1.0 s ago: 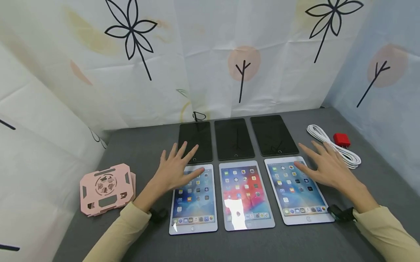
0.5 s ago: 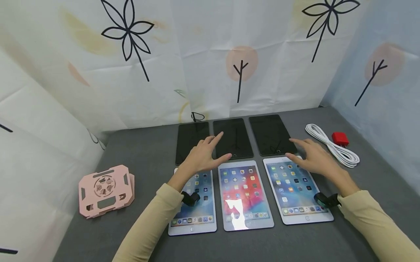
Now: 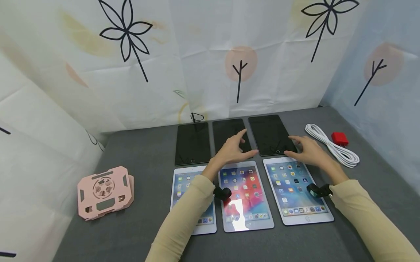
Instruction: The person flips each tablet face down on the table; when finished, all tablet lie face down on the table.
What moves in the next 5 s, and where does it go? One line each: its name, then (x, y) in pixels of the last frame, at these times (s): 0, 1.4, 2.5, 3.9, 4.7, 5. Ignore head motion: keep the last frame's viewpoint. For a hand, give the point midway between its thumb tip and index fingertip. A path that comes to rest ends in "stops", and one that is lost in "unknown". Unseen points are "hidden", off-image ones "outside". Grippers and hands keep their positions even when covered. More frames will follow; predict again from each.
black tablet with gray back: (272, 135) (271, 135) (272, 134) (272, 122) (265, 122) (261, 123)
left hand: (251, 140) (261, 146) (261, 146) (270, 143) (268, 124) (266, 126)
right hand: (288, 146) (290, 147) (291, 146) (283, 128) (270, 131) (265, 142)

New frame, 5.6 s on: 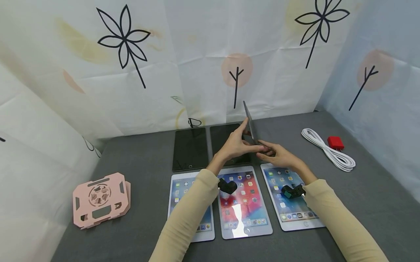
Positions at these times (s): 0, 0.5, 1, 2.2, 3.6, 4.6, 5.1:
black tablet with gray back: (251, 128) (248, 132) (253, 134) (269, 140) stops
left hand: (253, 131) (242, 134) (244, 139) (260, 149) (259, 149) (257, 149) (235, 148)
right hand: (258, 147) (259, 149) (267, 147) (286, 149) (285, 150) (269, 148) (250, 151)

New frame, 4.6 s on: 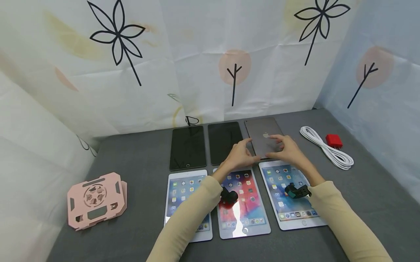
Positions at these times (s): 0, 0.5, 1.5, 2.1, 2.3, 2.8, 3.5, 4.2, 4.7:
black tablet with gray back: (226, 143) (226, 143) (226, 143) (226, 143) (227, 143) (227, 142) (232, 140) (236, 134) (237, 131)
left hand: (255, 148) (233, 147) (211, 154) (214, 157) (214, 157) (215, 156) (220, 157) (229, 157) (235, 148)
right hand: (267, 146) (248, 150) (241, 154) (240, 154) (241, 154) (241, 152) (246, 147) (248, 138) (243, 136)

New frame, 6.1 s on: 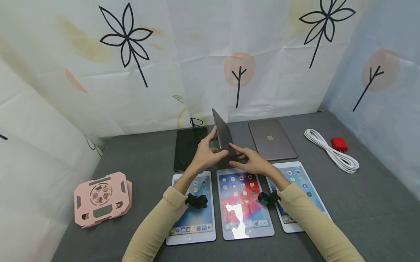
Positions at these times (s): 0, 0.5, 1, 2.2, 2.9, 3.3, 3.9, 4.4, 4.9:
black tablet with gray back: (224, 135) (227, 137) (231, 139) (230, 143) stops
left hand: (220, 138) (216, 140) (218, 145) (221, 158) (218, 155) (219, 156) (218, 156) (217, 155) (210, 156)
right hand: (230, 153) (236, 153) (245, 150) (243, 154) (243, 154) (243, 154) (243, 154) (242, 154) (225, 152)

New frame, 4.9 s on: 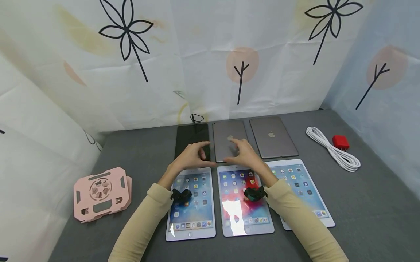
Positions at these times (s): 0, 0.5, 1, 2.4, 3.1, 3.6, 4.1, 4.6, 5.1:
black tablet with gray back: (192, 141) (192, 141) (192, 141) (192, 143) (193, 139) (197, 138) (204, 135) (206, 133) (201, 132)
left hand: (211, 153) (186, 150) (178, 155) (178, 154) (182, 155) (188, 155) (199, 154) (205, 150) (198, 139)
right hand: (226, 149) (210, 152) (208, 156) (205, 153) (204, 146) (204, 143) (209, 138) (203, 137) (200, 138)

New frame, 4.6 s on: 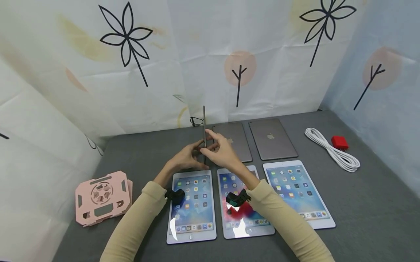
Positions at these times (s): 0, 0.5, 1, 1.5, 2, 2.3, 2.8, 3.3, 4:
black tablet with gray back: (205, 135) (200, 134) (194, 137) (191, 139) (189, 140) (190, 142) (191, 146) stops
left hand: (205, 153) (198, 142) (189, 141) (181, 143) (174, 144) (174, 148) (176, 156) stops
right hand: (203, 139) (199, 140) (197, 155) (196, 160) (201, 157) (203, 156) (204, 158) (204, 161) (205, 166)

